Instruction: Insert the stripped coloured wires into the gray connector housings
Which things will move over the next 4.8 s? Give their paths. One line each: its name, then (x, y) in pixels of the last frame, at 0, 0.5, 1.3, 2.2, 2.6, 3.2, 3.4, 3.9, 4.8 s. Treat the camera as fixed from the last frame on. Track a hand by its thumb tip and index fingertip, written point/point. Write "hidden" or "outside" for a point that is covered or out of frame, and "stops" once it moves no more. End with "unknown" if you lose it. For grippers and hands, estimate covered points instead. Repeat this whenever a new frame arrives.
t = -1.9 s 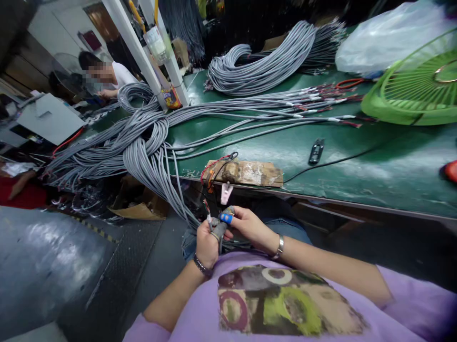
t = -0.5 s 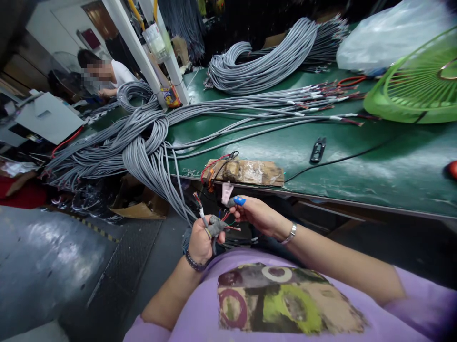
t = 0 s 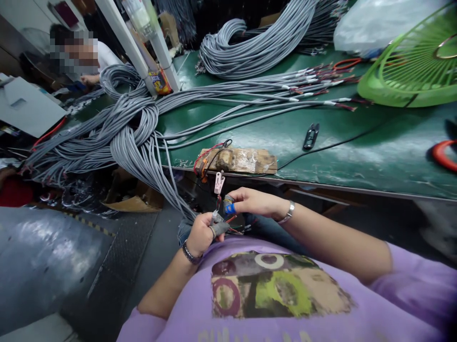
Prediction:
gray cable with stripped coloured wires: (217, 219) (214, 218) (219, 223) (203, 208) stops
left hand: (230, 223)/(223, 233) (229, 223)/(220, 235) (236, 229)/(227, 238) (219, 205)/(217, 210) (216, 202)/(215, 206) (217, 202)/(217, 206) stops
right hand: (227, 212)/(229, 214) (230, 208)/(229, 207) (226, 219)/(233, 221) (222, 179)/(219, 189) (220, 176)/(220, 186) (220, 177)/(220, 186) (225, 172)/(220, 187) (226, 168)/(216, 181) (222, 170)/(214, 180)

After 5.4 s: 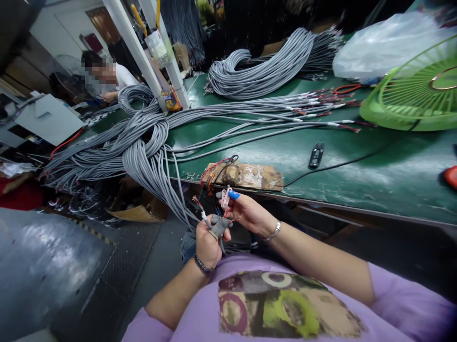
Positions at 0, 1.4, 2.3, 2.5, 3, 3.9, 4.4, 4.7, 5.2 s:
right hand: (228, 192)/(223, 197) (230, 190)/(223, 199) (234, 186)/(223, 199) (234, 194)/(226, 207) (231, 196)/(225, 203) (233, 189)/(223, 201) (230, 188)/(224, 196) stops

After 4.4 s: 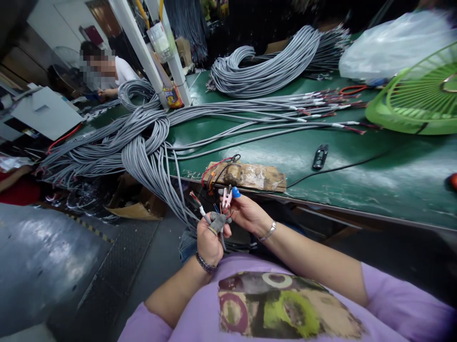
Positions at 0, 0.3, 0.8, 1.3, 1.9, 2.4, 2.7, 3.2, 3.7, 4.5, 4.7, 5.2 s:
left hand: (223, 214)/(223, 222) (222, 215)/(223, 224) (225, 216)/(223, 223) (224, 220)/(225, 228) (225, 216)/(225, 224) (221, 220)/(221, 227) (218, 216)/(218, 222) (220, 213)/(220, 219) (221, 219)/(221, 228) (228, 227)/(229, 239) (226, 227)/(228, 237) (221, 222)/(222, 229)
right hand: (231, 188)/(225, 195) (232, 189)/(225, 194) (232, 190)/(225, 195) (232, 188)/(223, 196) (230, 188)/(226, 193) (234, 187)/(224, 197) (231, 190)/(224, 198) (230, 187)/(224, 193) (234, 215)/(228, 218) (225, 224)/(227, 223) (223, 223)/(228, 225) (225, 220)/(230, 222)

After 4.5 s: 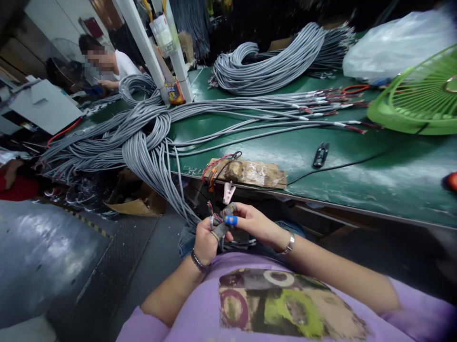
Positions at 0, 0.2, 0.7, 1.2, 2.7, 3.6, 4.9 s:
gray cable with stripped coloured wires: (216, 224) (215, 224) (210, 224) (206, 221) (210, 217) stops
left hand: (228, 223)/(229, 234) (227, 222)/(228, 232) (222, 217)/(222, 224) (221, 214)/(223, 218) (227, 213)/(229, 217) stops
right hand: (225, 219)/(227, 219) (224, 218)/(229, 221) (226, 215)/(231, 218) (232, 189)/(225, 199) (233, 185)/(224, 193) stops

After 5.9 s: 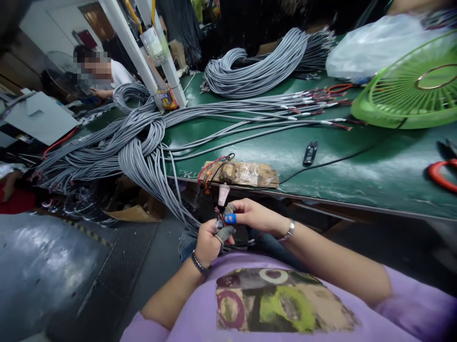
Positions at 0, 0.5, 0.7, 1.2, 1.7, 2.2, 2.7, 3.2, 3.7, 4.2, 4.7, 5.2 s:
gray cable with stripped coloured wires: (218, 225) (211, 225) (214, 225) (207, 225) (201, 220) (208, 216) (205, 220) (212, 222) (207, 223) (207, 216) (209, 218) (213, 224)
left hand: (233, 227)/(232, 238) (224, 221)/(226, 227) (226, 222)/(228, 232) (218, 219)/(221, 226) (215, 212)/(220, 218) (223, 210)/(226, 216) (220, 213)/(224, 220) (227, 223)/(230, 231) (224, 219)/(227, 225) (222, 212)/(224, 217) (224, 215)/(226, 222) (225, 221)/(227, 228)
right hand: (225, 222)/(230, 223) (228, 218)/(228, 220) (224, 219)/(228, 223) (220, 217)/(226, 219) (229, 189)/(226, 200) (228, 184)/(220, 197) (234, 191)/(227, 206) (225, 217)/(229, 219) (226, 198)/(225, 206) (228, 185)/(220, 199) (228, 188)/(222, 199) (219, 213)/(224, 214)

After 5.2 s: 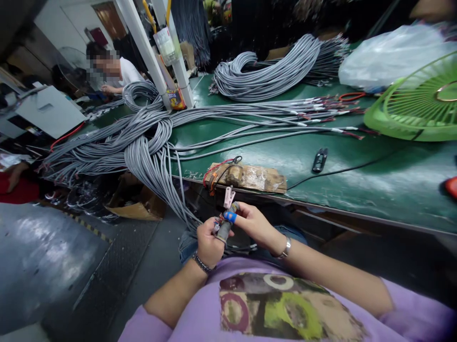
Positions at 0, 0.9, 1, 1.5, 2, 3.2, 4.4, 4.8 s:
gray cable with stripped coloured wires: (218, 226) (212, 218) (213, 217) (216, 218) (211, 225) (206, 219) (221, 229) (232, 246)
left hand: (230, 224)/(232, 232) (223, 214)/(225, 218) (226, 214)/(227, 218) (228, 215)/(229, 221) (222, 221)/(224, 225) (226, 220)/(224, 214) (231, 233)/(235, 226) (241, 250)/(242, 249)
right hand: (225, 216)/(229, 217) (235, 187)/(223, 198) (235, 188)/(225, 203) (234, 184)/(225, 194) (230, 213)/(229, 216) (236, 188)/(224, 201) (243, 219)/(239, 218) (238, 243)/(237, 240)

